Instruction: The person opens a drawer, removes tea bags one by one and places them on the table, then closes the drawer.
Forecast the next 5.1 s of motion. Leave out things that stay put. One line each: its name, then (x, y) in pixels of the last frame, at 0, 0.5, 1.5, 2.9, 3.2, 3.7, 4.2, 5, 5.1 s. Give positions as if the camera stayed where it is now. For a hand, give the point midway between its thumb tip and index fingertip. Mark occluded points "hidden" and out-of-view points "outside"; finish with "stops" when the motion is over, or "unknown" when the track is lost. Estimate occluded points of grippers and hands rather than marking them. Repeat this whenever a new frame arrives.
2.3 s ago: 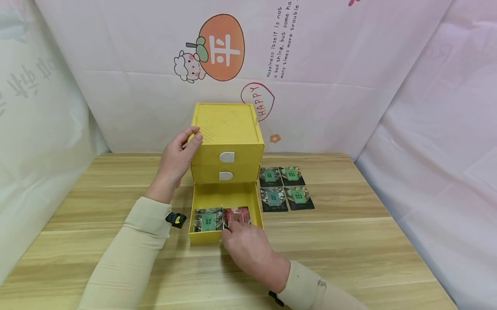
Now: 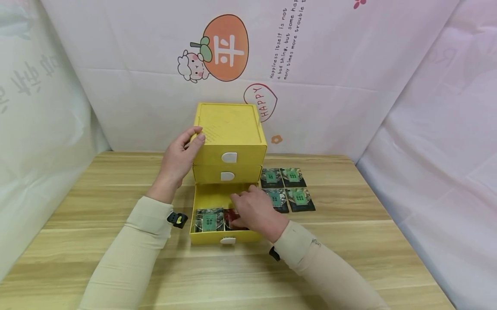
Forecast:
red tea bag: (235, 220) (234, 220) (234, 220) (234, 219) (234, 218) (235, 217) (234, 214) (241, 203) (243, 202)
right hand: (239, 217) (240, 220) (241, 222) (242, 222) (239, 217) (234, 212) (235, 208) (245, 193) (248, 191)

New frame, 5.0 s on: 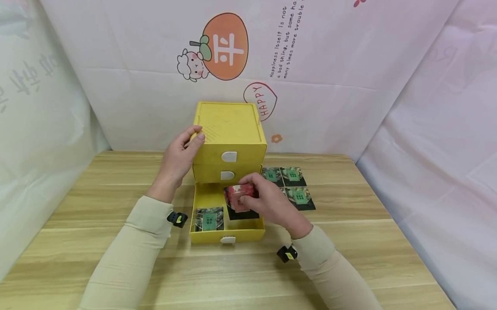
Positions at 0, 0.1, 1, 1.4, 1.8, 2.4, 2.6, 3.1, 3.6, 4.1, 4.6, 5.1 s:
red tea bag: (241, 202) (243, 201) (260, 194) (273, 196) (282, 200) (282, 216) (281, 218) (279, 226) stops
right hand: (245, 192) (248, 191) (268, 185) (281, 186) (291, 192) (290, 208) (289, 211) (287, 217) (288, 217) (291, 218) (292, 221) (293, 224)

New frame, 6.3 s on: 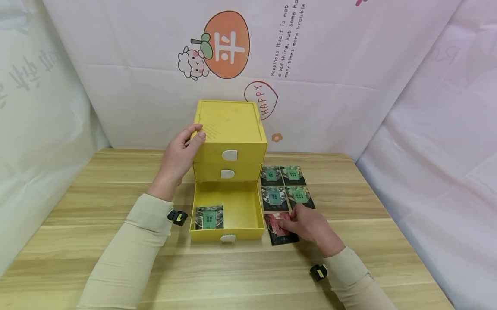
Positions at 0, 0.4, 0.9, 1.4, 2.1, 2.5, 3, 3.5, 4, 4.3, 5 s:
right hand: (292, 223) (292, 220) (291, 206) (276, 193) (245, 193) (235, 195) (228, 198) (228, 201) (229, 212) (228, 214) (221, 203)

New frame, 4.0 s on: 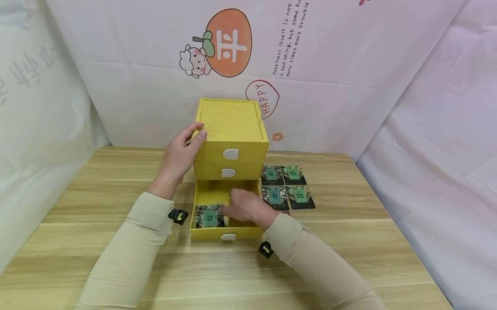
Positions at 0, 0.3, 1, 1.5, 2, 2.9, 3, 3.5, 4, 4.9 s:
green tea bag: (210, 217) (210, 217) (210, 218) (210, 218) (210, 217) (209, 215) (209, 215) (208, 214) (209, 212) (215, 209)
right hand: (229, 211) (229, 213) (222, 202) (221, 202) (222, 201) (219, 204) (218, 205) (215, 212) (220, 213) (230, 206)

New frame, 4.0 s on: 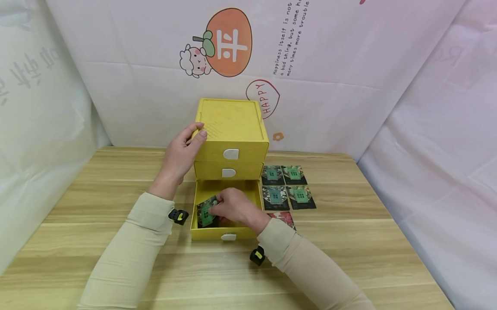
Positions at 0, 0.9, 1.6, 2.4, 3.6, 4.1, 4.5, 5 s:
green tea bag: (210, 212) (216, 209) (225, 200) (247, 192) (291, 200) (306, 206) (312, 214) (307, 220)
right hand: (220, 213) (230, 206) (240, 198) (263, 190) (305, 199) (317, 205) (325, 212) (320, 218)

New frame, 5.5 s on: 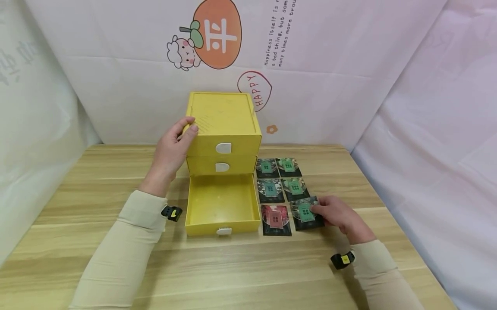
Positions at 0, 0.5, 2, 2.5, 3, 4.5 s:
right hand: (317, 212) (319, 215) (319, 215) (317, 215) (317, 214) (302, 195)

